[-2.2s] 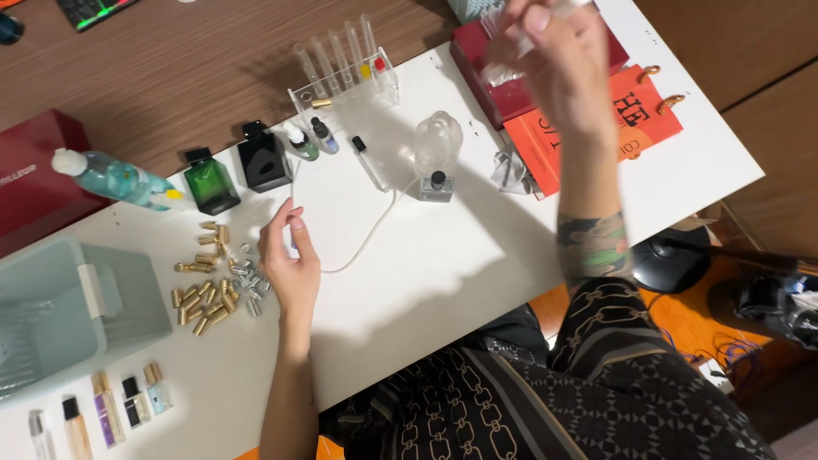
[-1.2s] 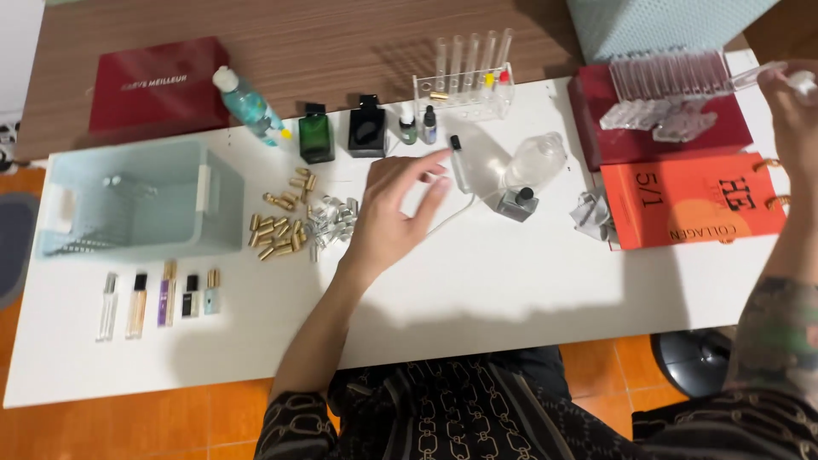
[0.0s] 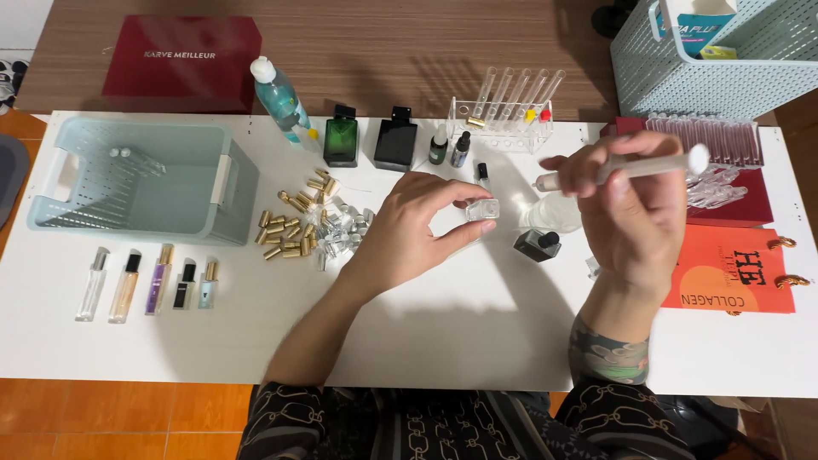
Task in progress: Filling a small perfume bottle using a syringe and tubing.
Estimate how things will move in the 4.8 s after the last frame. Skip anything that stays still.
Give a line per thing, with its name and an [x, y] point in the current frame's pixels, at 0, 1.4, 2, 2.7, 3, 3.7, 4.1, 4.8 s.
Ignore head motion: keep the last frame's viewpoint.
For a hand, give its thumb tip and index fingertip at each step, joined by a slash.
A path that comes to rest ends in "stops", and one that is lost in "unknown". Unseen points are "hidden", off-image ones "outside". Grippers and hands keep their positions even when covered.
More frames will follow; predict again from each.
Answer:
clear plastic syringe: [622, 170] [583, 172] [576, 177] [691, 157] [660, 159] [650, 162] [660, 167] [583, 190]
small clear glass perfume bottle: [481, 210] [545, 224] [544, 226] [623, 208] [682, 206] [720, 217] [600, 227] [557, 245]
left hand: [490, 230]/[483, 200] [500, 238]/[491, 207] [501, 242]/[493, 209] [493, 230]/[487, 198] [494, 233]/[488, 200] [495, 234]/[491, 202] [502, 237]/[498, 207] [506, 243]/[499, 213]
right hand: [619, 175]/[610, 146] [667, 116]/[624, 193] [640, 125]/[627, 193] [768, 130]/[720, 180] [712, 117]/[690, 160] [686, 123]/[677, 158] [739, 129]/[685, 178] [643, 152]/[622, 181]

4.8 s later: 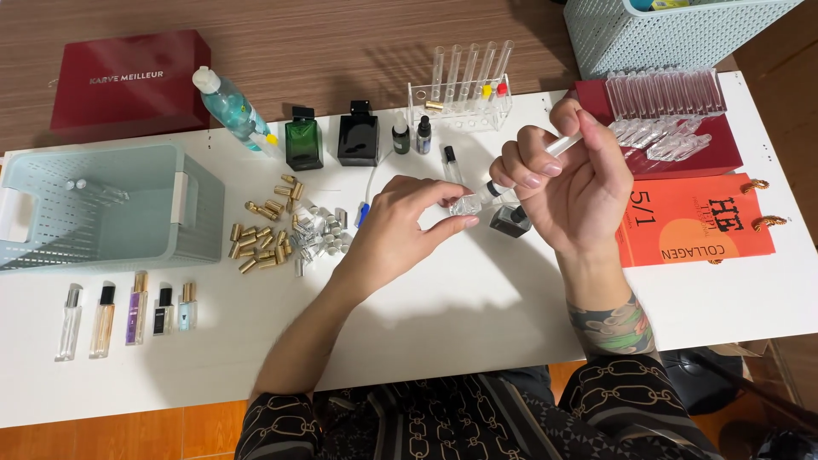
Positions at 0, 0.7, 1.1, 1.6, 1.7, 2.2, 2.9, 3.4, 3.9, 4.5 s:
clear plastic syringe: [537, 161] [531, 159] [625, 117] [655, 100] [660, 107] [666, 115] [549, 185] [511, 203] [500, 209] [483, 223]
small clear glass perfume bottle: [465, 204] [435, 192] [396, 204] [405, 224] stops
clear tubing with blue connector: [363, 215] [363, 215] [363, 215] [352, 191] [352, 194] [352, 224] [338, 337] [328, 314] [338, 307] [320, 275]
left hand: [473, 223]/[463, 195] [443, 209]/[437, 183] [407, 215]/[399, 198] [367, 164]/[353, 165] [370, 167]/[352, 169] [380, 170]/[381, 154] [411, 213]/[416, 208] [411, 205]/[419, 191] [417, 208]/[417, 198] [389, 205]/[403, 213]
right hand: [587, 117]/[571, 147] [588, 137]/[574, 137] [673, 114]/[670, 76] [688, 112]/[679, 83] [693, 113]/[684, 84] [720, 112]/[702, 85] [574, 193]/[598, 170] [497, 213]/[496, 183] [485, 217]/[483, 190] [471, 234]/[473, 208]

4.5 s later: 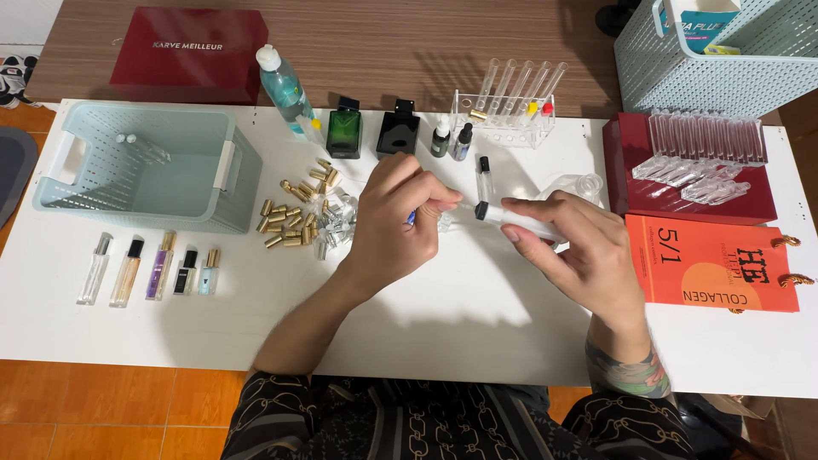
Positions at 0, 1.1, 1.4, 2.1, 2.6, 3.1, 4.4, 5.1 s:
clear plastic syringe: [521, 222] [664, 225] [673, 211] [628, 209] [504, 206] [483, 195] [480, 208] [562, 209]
clear tubing with blue connector: [412, 218] [491, 211] [491, 219] [438, 246] [380, 209] [381, 172] [392, 153] [414, 185]
left hand: [432, 193]/[447, 202] [480, 211]/[485, 218] [482, 229]/[498, 212] [535, 341]/[543, 253] [483, 199]/[519, 208] [463, 171]/[492, 190] [449, 158]/[481, 188] [510, 176]/[537, 186]
right hand: [508, 231]/[514, 207] [663, 222]/[667, 207] [669, 207]/[676, 193] [625, 207]/[636, 177] [532, 220]/[537, 220] [495, 228]/[496, 237] [494, 271]/[498, 284] [571, 282]/[612, 243]

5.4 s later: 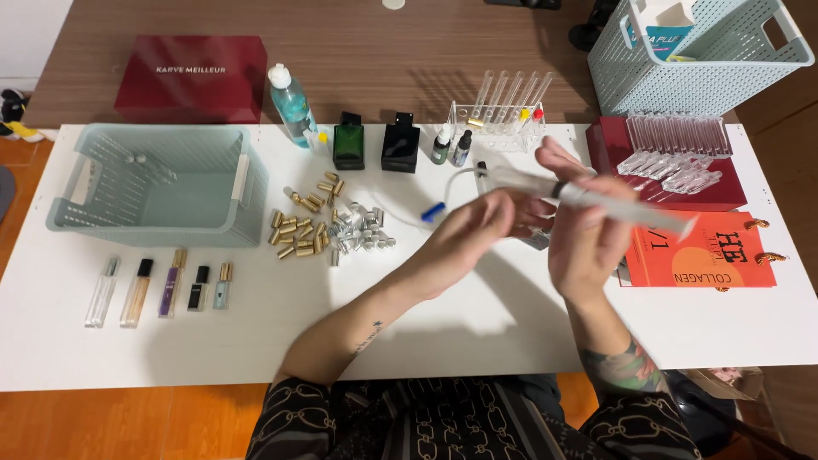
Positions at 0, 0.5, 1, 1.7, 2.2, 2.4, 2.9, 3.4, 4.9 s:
clear plastic syringe: [582, 197] [574, 152] [565, 168] [555, 170] [563, 176] [556, 181] [585, 171] [449, 233] [475, 209]
clear tubing with blue connector: [433, 212] [494, 280] [488, 254] [509, 236] [465, 240] [437, 267] [476, 231] [435, 216] [469, 213]
left hand: [508, 208]/[540, 206] [479, 204]/[483, 206] [482, 215]/[480, 219] [483, 207]/[483, 224] [474, 216]/[471, 243] [469, 216]/[469, 244] [387, 159]/[403, 182] [304, 129]/[336, 137] [435, 202]/[446, 198]
right hand: [578, 214]/[572, 185] [600, 144]/[574, 147] [680, 132]/[590, 196] [628, 121]/[590, 189] [660, 126]/[590, 197] [674, 133]/[589, 197] [582, 192]/[545, 187] [425, 257]/[424, 226] [449, 207]/[454, 210]

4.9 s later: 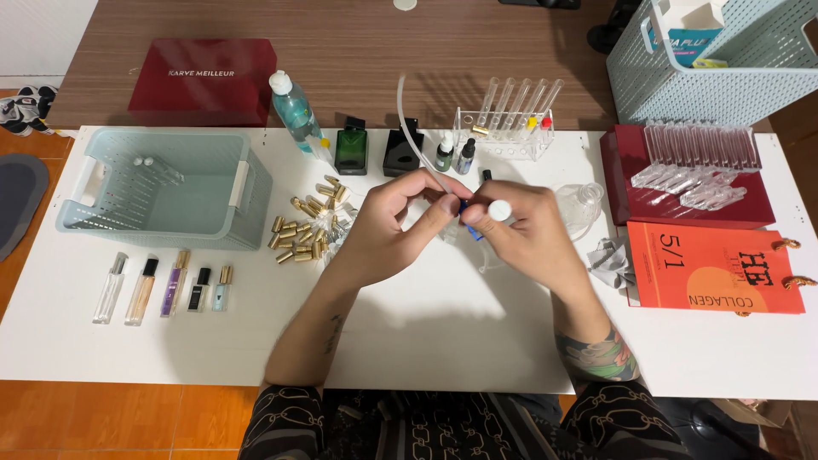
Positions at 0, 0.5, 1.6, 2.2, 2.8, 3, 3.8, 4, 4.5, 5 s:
clear plastic syringe: [491, 212] [715, 205] [715, 174] [685, 145] [649, 152] [647, 155] [639, 150] [647, 142] [658, 127] [663, 126]
small clear glass perfume bottle: [447, 226] [447, 226] [447, 226] [447, 226] [449, 233] [448, 232] [449, 225] [447, 223] [440, 218] [470, 181]
clear tubing with blue connector: [469, 220] [456, 213] [444, 216] [461, 253] stops
left hand: [449, 205]/[461, 201] [444, 192]/[450, 205] [424, 208]/[425, 184] [435, 218]/[440, 200] [457, 247]/[450, 222] [456, 245]/[447, 223] [461, 235]/[450, 215] [458, 232]/[447, 215] [451, 226]/[447, 210] [483, 195]/[473, 169]
right hand: [464, 210]/[469, 212] [734, 188]/[679, 206] outside/[803, 212] [757, 114]/[686, 176] [693, 119]/[673, 165] [685, 121]/[672, 163] [667, 113]/[663, 151] [685, 105]/[656, 143] [669, 115]/[660, 101] [731, 104]/[674, 126]

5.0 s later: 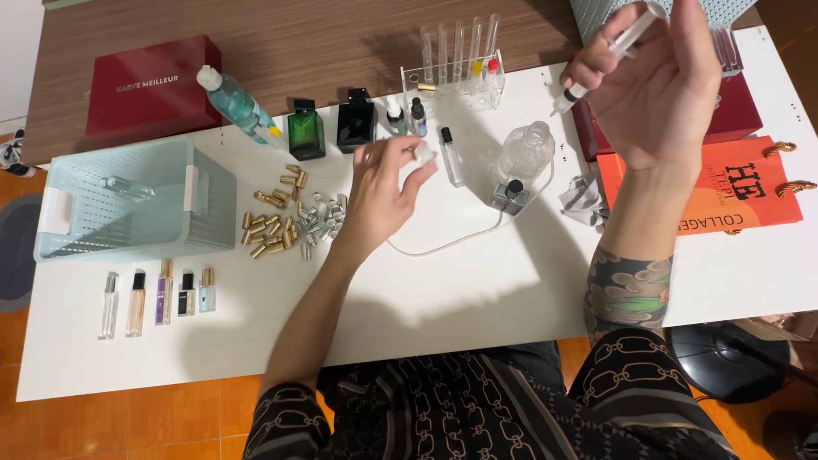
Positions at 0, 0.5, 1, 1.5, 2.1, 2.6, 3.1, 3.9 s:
clear plastic syringe: [610, 56] [610, 85] [605, 93] [602, 88] [531, 122] [516, 135] [507, 138] [608, 81]
small clear glass perfume bottle: [422, 153] [441, 154] [442, 161] [446, 165] [458, 180] [457, 180] [454, 180] [438, 205]
left hand: [433, 167]/[418, 141] [444, 175]/[436, 145] [446, 182]/[438, 153] [452, 186]/[447, 156] [470, 197]/[461, 170] [466, 197]/[461, 170] [466, 196]/[458, 170] [440, 212]/[438, 198]
right hand: [684, 14]/[620, 54] [657, 32]/[630, 80] [644, 46]/[635, 88] [636, 48]/[626, 86] [593, 64]/[564, 96] [571, 82]/[556, 110] [546, 99]/[538, 99] [648, 55]/[656, 44]

